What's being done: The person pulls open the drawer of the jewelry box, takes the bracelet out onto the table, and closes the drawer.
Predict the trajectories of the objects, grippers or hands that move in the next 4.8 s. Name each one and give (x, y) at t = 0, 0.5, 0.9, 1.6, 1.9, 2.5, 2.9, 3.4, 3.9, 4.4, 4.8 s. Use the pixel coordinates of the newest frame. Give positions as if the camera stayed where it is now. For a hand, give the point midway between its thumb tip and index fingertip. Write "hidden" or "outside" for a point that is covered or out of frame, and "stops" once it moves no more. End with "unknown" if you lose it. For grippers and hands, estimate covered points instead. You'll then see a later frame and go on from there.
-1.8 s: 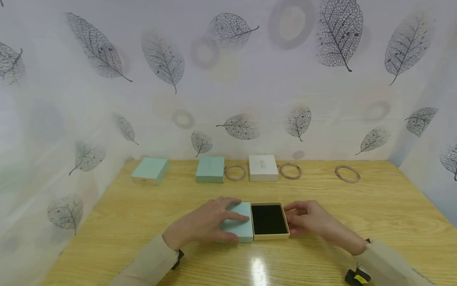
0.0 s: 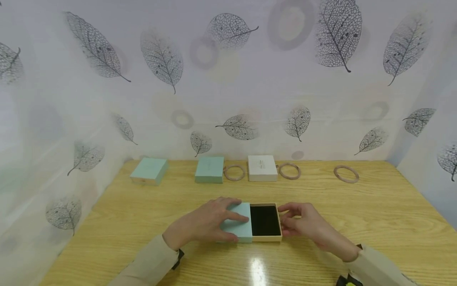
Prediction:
right hand: (279, 217) (275, 217) (274, 217) (268, 218) (266, 217) (260, 218) (258, 217) (257, 217) (254, 217) stops

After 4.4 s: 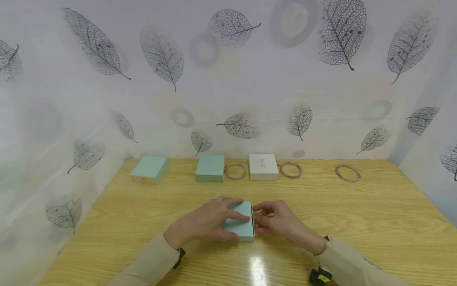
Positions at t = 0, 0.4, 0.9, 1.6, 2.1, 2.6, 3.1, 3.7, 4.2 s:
mint green jewelry box: (236, 220) (236, 220) (236, 220) (236, 221) (241, 221) (262, 217) (294, 212) (311, 203) (319, 195)
right hand: (253, 216) (253, 217) (252, 216) (263, 215) (299, 215) (326, 217) (343, 221) (354, 224) (356, 225)

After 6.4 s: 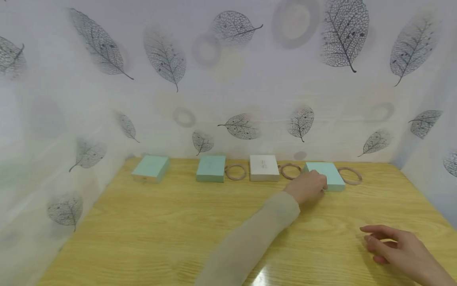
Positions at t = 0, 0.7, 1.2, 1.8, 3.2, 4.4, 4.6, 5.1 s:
mint green jewelry box: (151, 168) (151, 168) (151, 168) (151, 168) (151, 168) (151, 168) (150, 171) (164, 191)
left hand: (325, 189) (321, 184) (324, 198) (281, 219) (200, 208) (155, 183) (156, 184) (176, 202)
right hand: (364, 234) (364, 236) (359, 233) (354, 231) (350, 232) (349, 233) (349, 233) (343, 232)

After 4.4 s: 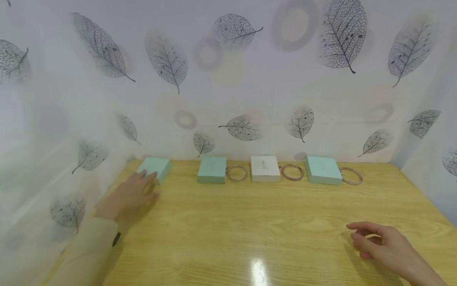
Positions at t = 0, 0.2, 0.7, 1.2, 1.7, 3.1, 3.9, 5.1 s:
mint green jewelry box: (153, 170) (152, 172) (166, 192) (179, 205) (181, 210) (218, 227) (228, 229) (230, 228)
left hand: (156, 184) (158, 185) (178, 202) (191, 207) (188, 215) (219, 234) (229, 235) (231, 234)
right hand: (350, 232) (350, 232) (344, 232) (317, 227) (290, 224) (252, 227) (246, 227) (250, 225)

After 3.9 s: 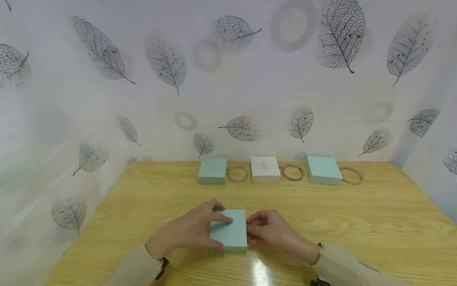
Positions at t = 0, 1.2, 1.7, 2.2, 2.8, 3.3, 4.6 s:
mint green jewelry box: (228, 230) (230, 229) (233, 228) (233, 229) (235, 229) stops
right hand: (246, 227) (250, 225) (254, 225) (257, 225) (262, 225) (265, 225) (272, 225)

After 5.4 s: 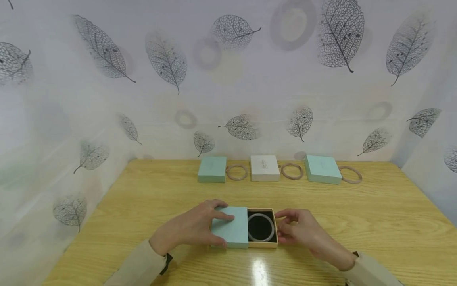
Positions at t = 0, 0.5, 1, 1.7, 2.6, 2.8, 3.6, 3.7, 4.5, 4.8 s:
mint green jewelry box: (239, 226) (240, 226) (240, 227) (240, 227) (240, 227) (239, 226) (225, 220) stops
pale pink bangle bracelet: (261, 227) (261, 227) (261, 227) (261, 227) (263, 229) (261, 228) (244, 219) stops
left hand: (230, 233) (230, 232) (230, 232) (230, 233) (229, 233) (229, 232) (217, 226) stops
right hand: (277, 223) (279, 224) (282, 224) (284, 225) (270, 222) (270, 222) (254, 213) (252, 212) (254, 208) (255, 208)

